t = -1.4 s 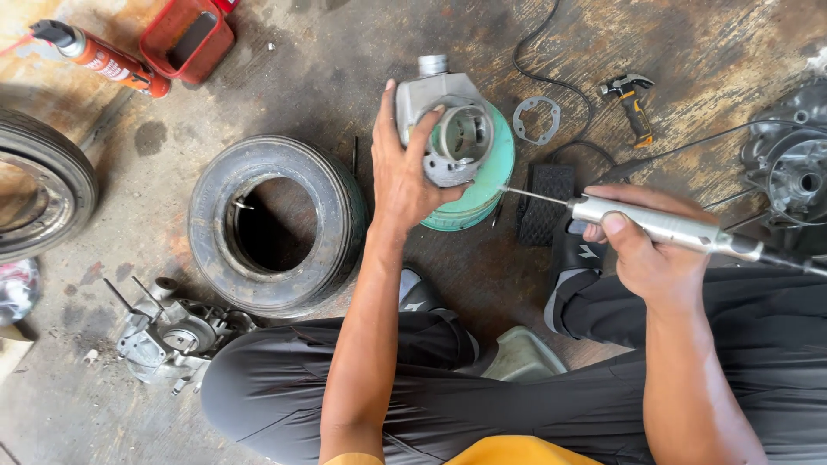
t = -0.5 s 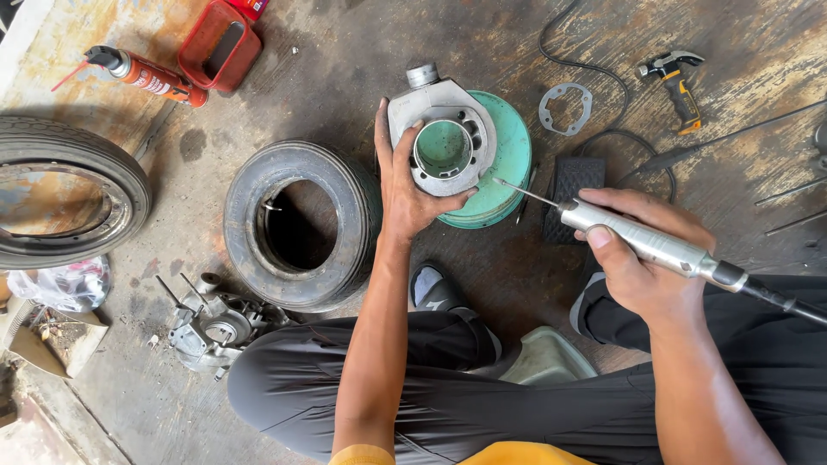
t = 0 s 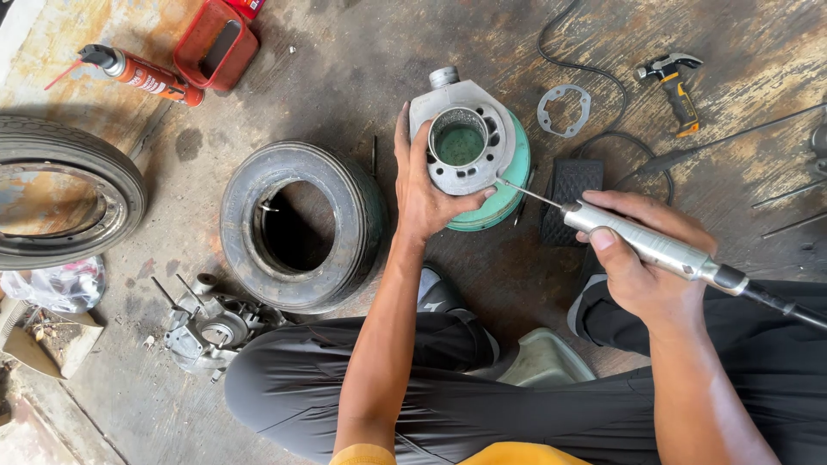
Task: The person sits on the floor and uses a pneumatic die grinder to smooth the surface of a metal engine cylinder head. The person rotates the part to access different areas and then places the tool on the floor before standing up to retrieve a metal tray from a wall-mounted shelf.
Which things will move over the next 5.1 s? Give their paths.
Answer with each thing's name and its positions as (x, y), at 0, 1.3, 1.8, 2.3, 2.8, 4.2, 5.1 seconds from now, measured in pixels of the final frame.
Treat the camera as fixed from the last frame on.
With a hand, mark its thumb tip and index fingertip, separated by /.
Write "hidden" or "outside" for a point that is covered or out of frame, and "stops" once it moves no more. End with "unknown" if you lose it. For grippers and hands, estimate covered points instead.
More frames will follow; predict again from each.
silver die grinder with flexible hose: (642, 240) (665, 229) (654, 247) (593, 278) (577, 260) (554, 246) (555, 246)
left hand: (491, 194)/(438, 118) (493, 211)/(426, 107) (446, 135)/(413, 129) (454, 142)/(391, 112) (417, 123)/(391, 120) (441, 127)/(408, 113) (444, 126)/(411, 111)
right hand: (589, 232)/(597, 195) (617, 224)/(616, 182) (605, 240)/(609, 199) (549, 262)/(549, 229) (541, 247)/(539, 216) (520, 231)/(522, 204) (522, 233)/(524, 206)

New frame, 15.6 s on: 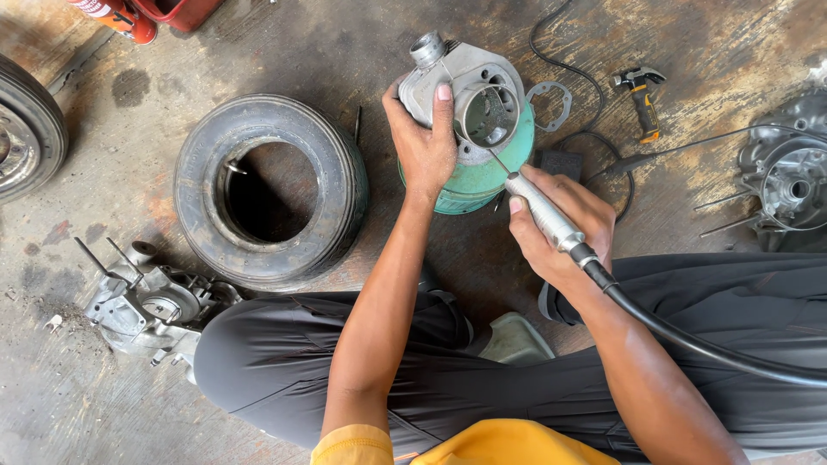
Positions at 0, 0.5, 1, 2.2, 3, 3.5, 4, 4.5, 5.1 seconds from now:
silver die grinder with flexible hose: (547, 212) (544, 211) (547, 208) (546, 219) (546, 220) (554, 216) (556, 220) (559, 220) (572, 227)
right hand: (515, 204)/(523, 171) (514, 200)/(524, 167) (517, 196)/(526, 162) (517, 210)/(526, 173) (517, 210)/(524, 178) (523, 206)/(532, 175) (526, 210)/(533, 177) (525, 208)/(535, 178) (538, 213)/(545, 183)

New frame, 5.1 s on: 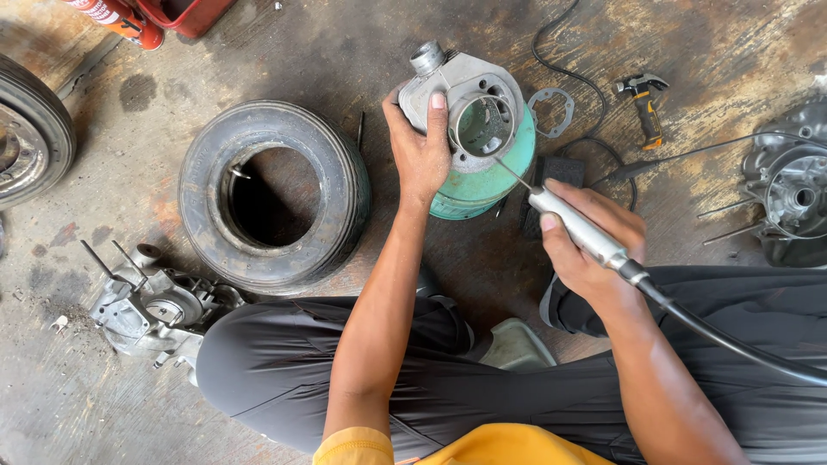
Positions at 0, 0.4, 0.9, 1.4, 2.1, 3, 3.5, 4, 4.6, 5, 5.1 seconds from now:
finned metal engine cylinder: (465, 107) (463, 114) (463, 120) (464, 120) (459, 117) (448, 109) (443, 125) (446, 130) (450, 130) stops
silver die grinder with flexible hose: (580, 229) (632, 240) (642, 243) (614, 256) (584, 263) (634, 240) (586, 259) (550, 257) (551, 254) (548, 248) (547, 247)
left hand: (437, 102)/(411, 86) (434, 99)/(417, 79) (432, 102)/(421, 80) (436, 99)/(424, 75) (431, 104)/(417, 73) (429, 137)/(393, 88) (398, 113)/(379, 118) (401, 122)/(388, 127) (405, 122)/(393, 125) stops
right hand: (546, 214)/(553, 184) (589, 227)/(589, 195) (612, 236)/(601, 203) (569, 244)/(574, 210) (544, 254)/(558, 212) (603, 215)/(609, 191) (556, 237)/(565, 207) (526, 242)/(536, 210) (526, 239)/(538, 205) (524, 236)/(538, 200) (522, 234)/(533, 200)

